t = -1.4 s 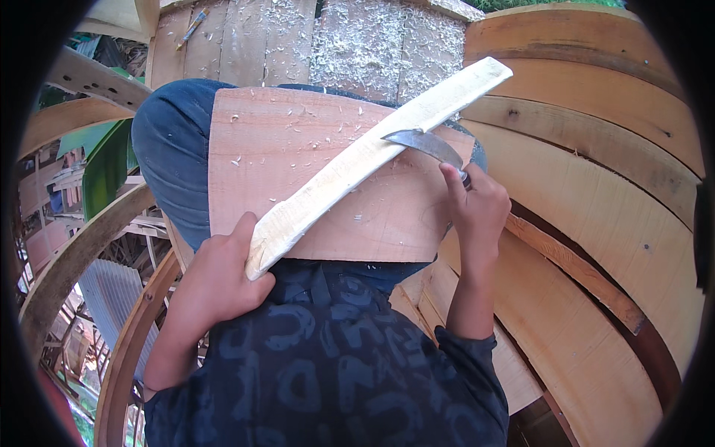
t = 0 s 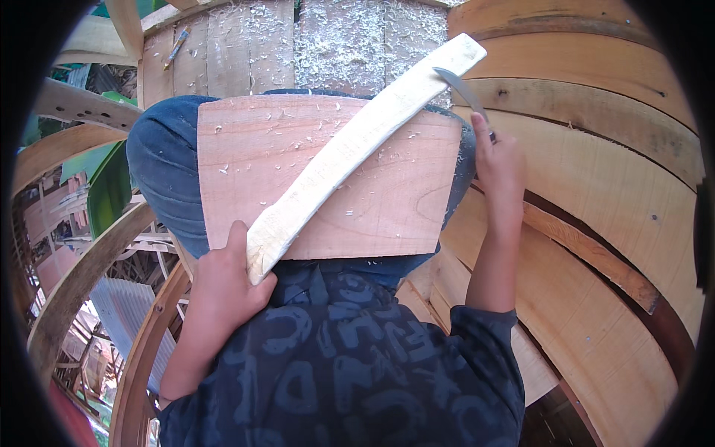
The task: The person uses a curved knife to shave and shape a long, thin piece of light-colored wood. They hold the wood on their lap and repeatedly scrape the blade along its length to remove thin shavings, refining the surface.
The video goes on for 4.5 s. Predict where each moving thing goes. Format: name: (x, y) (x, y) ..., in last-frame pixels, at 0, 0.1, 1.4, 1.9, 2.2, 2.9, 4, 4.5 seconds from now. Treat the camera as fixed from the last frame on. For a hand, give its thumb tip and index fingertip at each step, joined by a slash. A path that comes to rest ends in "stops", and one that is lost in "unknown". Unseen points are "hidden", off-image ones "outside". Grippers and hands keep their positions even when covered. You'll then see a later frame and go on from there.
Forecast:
long pale wooden stick: (357, 141) (358, 141) (410, 111) (402, 110) (379, 128) (374, 152) (363, 166) (351, 173)
curved knife: (469, 98) (445, 122) (397, 189) (390, 189) (384, 190) (385, 207) (368, 204) (445, 147)
left hand: (265, 275)/(243, 238) (271, 270)/(241, 238) (281, 278)/(278, 280) (291, 216)/(291, 182) (285, 242)/(276, 200) (312, 267)/(292, 227) (303, 284)/(305, 257) (288, 295)/(295, 275)
right hand: (465, 117)/(478, 153) (447, 142)/(463, 167) (400, 253)/(401, 265) (427, 234)/(437, 228) (402, 244)/(416, 223) (396, 237)/(410, 229) (375, 217)/(412, 222) (442, 179)/(459, 200)

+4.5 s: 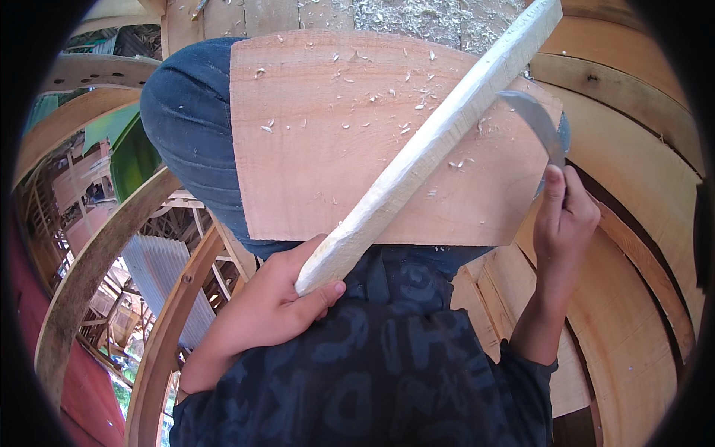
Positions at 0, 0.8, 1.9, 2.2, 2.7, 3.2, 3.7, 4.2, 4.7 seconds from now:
long pale wooden stick: (433, 140) (423, 142) (419, 134) (416, 131) (259, 59) (176, 25) (194, 1) (447, 82) (450, 103)
curved knife: (543, 127) (525, 123) (439, 157) (457, 104) (576, 144) (573, 153) (549, 139) (452, 136) (572, 78)
pinkish plywood board: (387, 139) (387, 139) (387, 139) (387, 139) (398, 147) (388, 144) (381, 140) (390, 139) (390, 139)
left hand: (344, 284)/(353, 258) (339, 296)/(344, 268) (345, 287)/(352, 262) (346, 285)/(351, 256) (269, 245)/(262, 208) (261, 234)/(256, 184) (250, 239)/(241, 192) (352, 265)/(350, 238) (333, 254)/(335, 214)
right hand: (538, 164)/(549, 191) (526, 155)/(541, 183) (454, 182)/(499, 199) (468, 135)/(510, 157) (549, 142)/(542, 158) (536, 154)/(536, 171) (527, 147)/(531, 168) (467, 162)/(503, 178) (571, 96)/(577, 133)

